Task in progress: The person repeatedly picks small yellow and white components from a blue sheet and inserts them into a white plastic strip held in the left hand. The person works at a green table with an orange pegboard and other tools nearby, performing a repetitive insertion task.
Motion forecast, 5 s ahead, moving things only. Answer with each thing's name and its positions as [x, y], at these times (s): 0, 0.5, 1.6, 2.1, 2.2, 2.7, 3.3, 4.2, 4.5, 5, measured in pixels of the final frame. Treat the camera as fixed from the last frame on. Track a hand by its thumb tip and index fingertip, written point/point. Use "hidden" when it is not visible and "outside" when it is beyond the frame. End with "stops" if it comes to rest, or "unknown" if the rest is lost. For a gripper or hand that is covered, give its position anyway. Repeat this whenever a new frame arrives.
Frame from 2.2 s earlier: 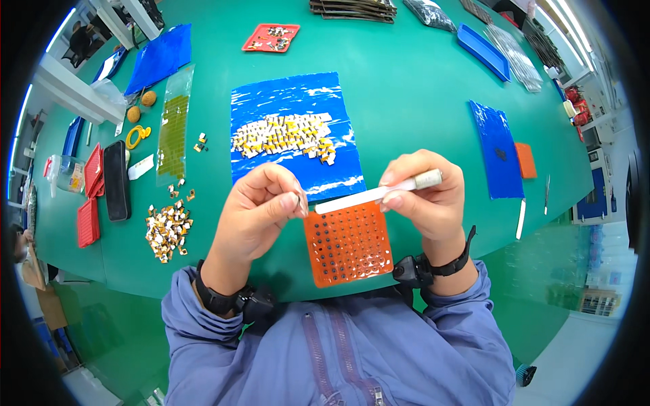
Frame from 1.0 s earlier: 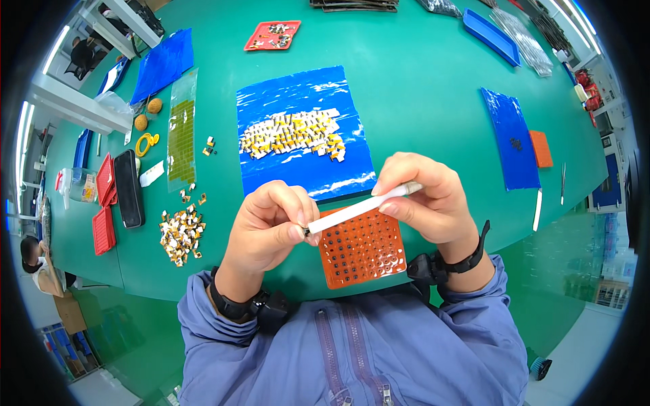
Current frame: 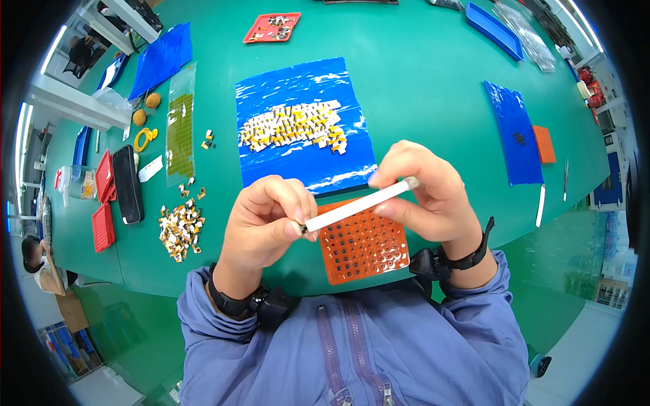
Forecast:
white pen-like tool: [361, 204] [358, 204] [369, 239] [441, 164] [436, 156] [430, 129] [374, 177] [360, 197] [363, 200] [357, 205]
small yellow and white component: hidden hidden hidden hidden hidden [328, 141] [293, 201] [302, 220] [304, 222] [298, 227]
left hand: [295, 227]/[292, 220] [296, 225]/[291, 219] [322, 193]/[319, 189] [196, 207]/[191, 200] [218, 199]/[214, 190] [338, 151]/[334, 140] [285, 198]/[282, 193] [298, 216]/[288, 211] [297, 217]/[288, 212] [294, 222]/[287, 217]
right hand: [379, 200]/[378, 188] [378, 202]/[375, 191] [352, 254]/[371, 236] [445, 149]/[448, 147] [444, 138]/[443, 138] [440, 108]/[432, 114] [391, 182]/[382, 165] [381, 191]/[375, 185] [379, 197]/[379, 187] [378, 204]/[378, 195]

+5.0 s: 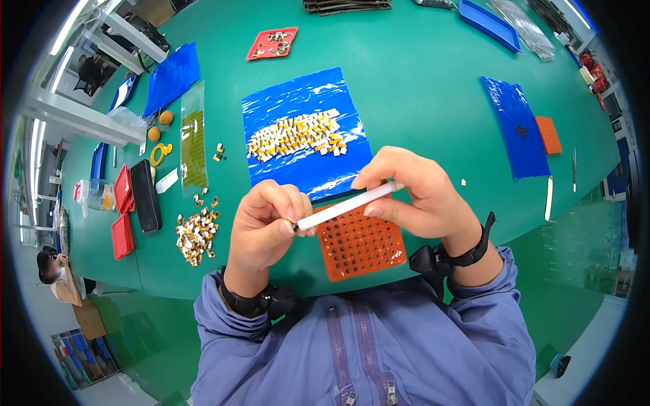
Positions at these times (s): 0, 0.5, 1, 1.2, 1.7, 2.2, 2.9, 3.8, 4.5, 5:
white pen-like tool: [349, 205] [346, 207] [350, 211] [352, 218] [360, 199] [374, 259] [409, 170] [413, 134] [372, 177] [358, 200]
small yellow and white component: [295, 226] [294, 226] [299, 227] [301, 229] [292, 195] hidden hidden hidden hidden hidden
small yellow and white component: hidden hidden hidden hidden hidden hidden hidden [336, 146] [289, 207] [299, 228]
left hand: [290, 221]/[285, 218] [287, 222]/[283, 218] [293, 225]/[290, 221] [296, 228]/[293, 223] [286, 191]/[281, 190] [322, 197]/[318, 196] [247, 182]/[245, 179] [335, 153]/[327, 145] [284, 207]/[281, 201] [292, 226]/[288, 218]
right hand: [369, 203]/[369, 194] [366, 207]/[365, 190] [370, 205]/[368, 201] [371, 211]/[366, 212] [369, 205]/[368, 197] [357, 274]/[370, 259] [405, 166]/[409, 156] [414, 124]/[411, 120] [388, 180]/[385, 166] [375, 200]/[372, 187]

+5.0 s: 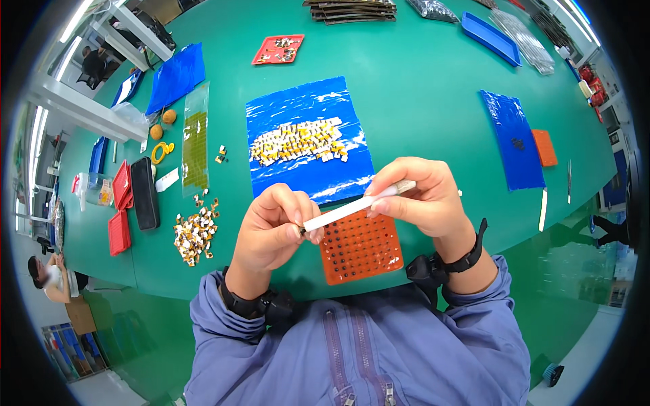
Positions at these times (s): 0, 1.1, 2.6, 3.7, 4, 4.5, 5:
white pen-like tool: [359, 205] [357, 217] [382, 251] [410, 171] [416, 152] [414, 158] [380, 183]
small yellow and white component: [302, 230] [307, 237] [312, 191] hidden hidden hidden hidden
small yellow and white component: hidden hidden hidden hidden hidden [320, 154] [305, 207]
left hand: [294, 228]/[291, 220] [301, 240]/[294, 230] [305, 187]/[303, 187] [201, 221]/[197, 213] [307, 174]/[305, 163] [319, 160]/[311, 153] [301, 203]/[295, 198]
right hand: [375, 206]/[373, 194] [374, 212]/[374, 206] [366, 266]/[376, 252] [410, 156]/[411, 154] [420, 135]/[418, 135] [416, 141]/[414, 141] [392, 184]/[390, 170]

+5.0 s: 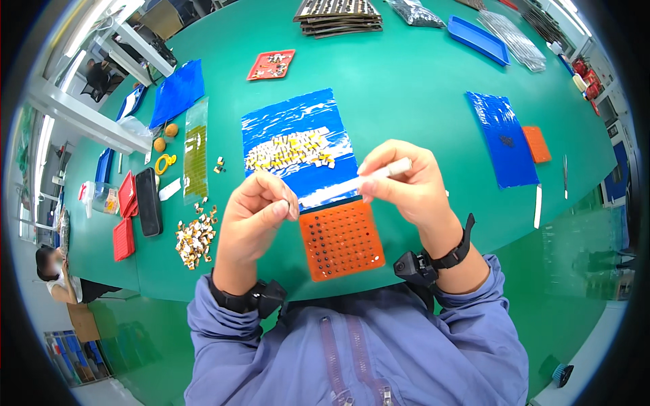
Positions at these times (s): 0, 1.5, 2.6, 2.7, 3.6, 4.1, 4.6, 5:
white pen-like tool: [355, 184] [336, 210] [337, 219] [338, 219] [330, 229] [384, 185] [388, 164] [380, 171]
small yellow and white component: [288, 208] [288, 230] [293, 237] [294, 236] hidden hidden hidden hidden
small yellow and white component: hidden hidden hidden hidden hidden hidden [316, 161] [305, 181]
left hand: [285, 204]/[280, 200] [285, 233]/[280, 225] [291, 239]/[284, 232] [292, 236]/[284, 230] [302, 200]/[299, 196] [216, 222]/[210, 212] [316, 166]/[310, 156] [311, 174]/[302, 172]
right hand: [366, 184]/[365, 171] [349, 204]/[349, 196] [352, 212]/[352, 208] [353, 214]/[352, 210] [318, 241]/[334, 229] [376, 182]/[384, 176] [383, 154]/[383, 150] [377, 169]/[378, 162]

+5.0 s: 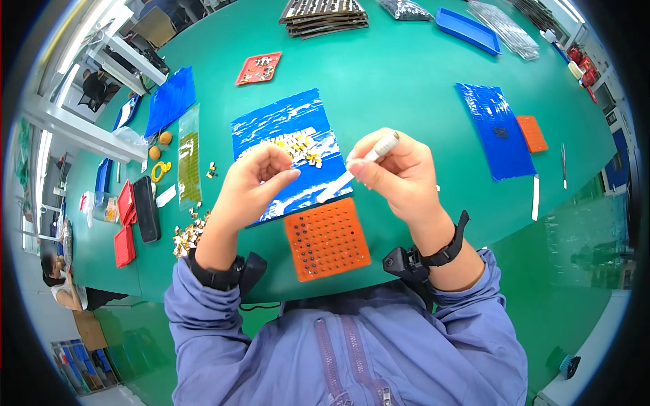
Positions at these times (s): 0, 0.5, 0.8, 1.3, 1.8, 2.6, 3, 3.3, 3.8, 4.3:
white pen-like tool: [357, 168] [321, 205] [321, 206] [319, 206] [315, 209] [320, 215] [323, 194] [329, 204] [312, 233] [362, 166]
small yellow and white component: [291, 182] [265, 227] [270, 230] [270, 230] [270, 229] [276, 228] [272, 203] hidden hidden hidden
left hand: [296, 175]/[287, 174] [254, 223]/[254, 218] [263, 228]/[260, 224] [266, 228]/[263, 225] [264, 228]/[263, 225] [272, 229]/[269, 224] [266, 200]/[264, 200] [268, 187]/[268, 186] [295, 202]/[292, 200] [264, 190]/[261, 188]
right hand: [355, 167]/[355, 160] [335, 208]/[331, 194] [334, 206]/[330, 194] [331, 205]/[330, 193] [332, 208]/[329, 198] [333, 206]/[330, 204] [333, 190]/[331, 185] [333, 212]/[337, 201] [298, 243]/[315, 231] [359, 158]/[364, 153]

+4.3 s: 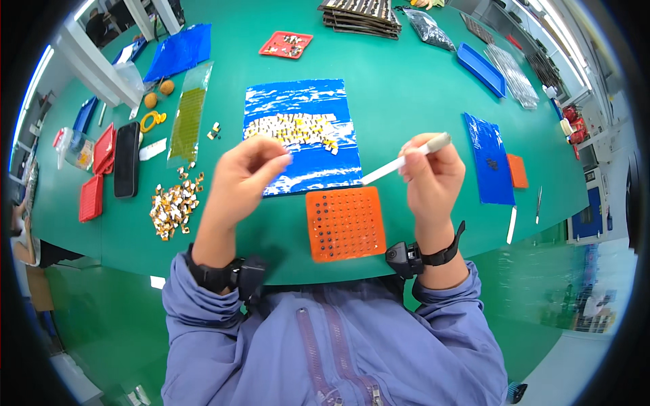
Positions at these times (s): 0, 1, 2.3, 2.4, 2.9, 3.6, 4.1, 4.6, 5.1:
white pen-like tool: [404, 159] [419, 144] [360, 184] [360, 184] [357, 188] [354, 188] [354, 191] [353, 191] [349, 198]
small yellow and white component: hidden [327, 143] [305, 196] [305, 195] [307, 197] stops
left hand: [282, 161]/[279, 159] [330, 154]/[331, 144] [299, 189]/[294, 188] [302, 190]/[294, 188] [303, 194]/[297, 190] stops
right hand: [404, 151]/[408, 148] [419, 135]/[419, 139] [375, 189]/[373, 176] [375, 188]/[373, 175] [371, 185]/[370, 179] [369, 191]/[370, 179] [369, 192]/[370, 183] [369, 190]/[370, 182] [367, 194]/[366, 192]

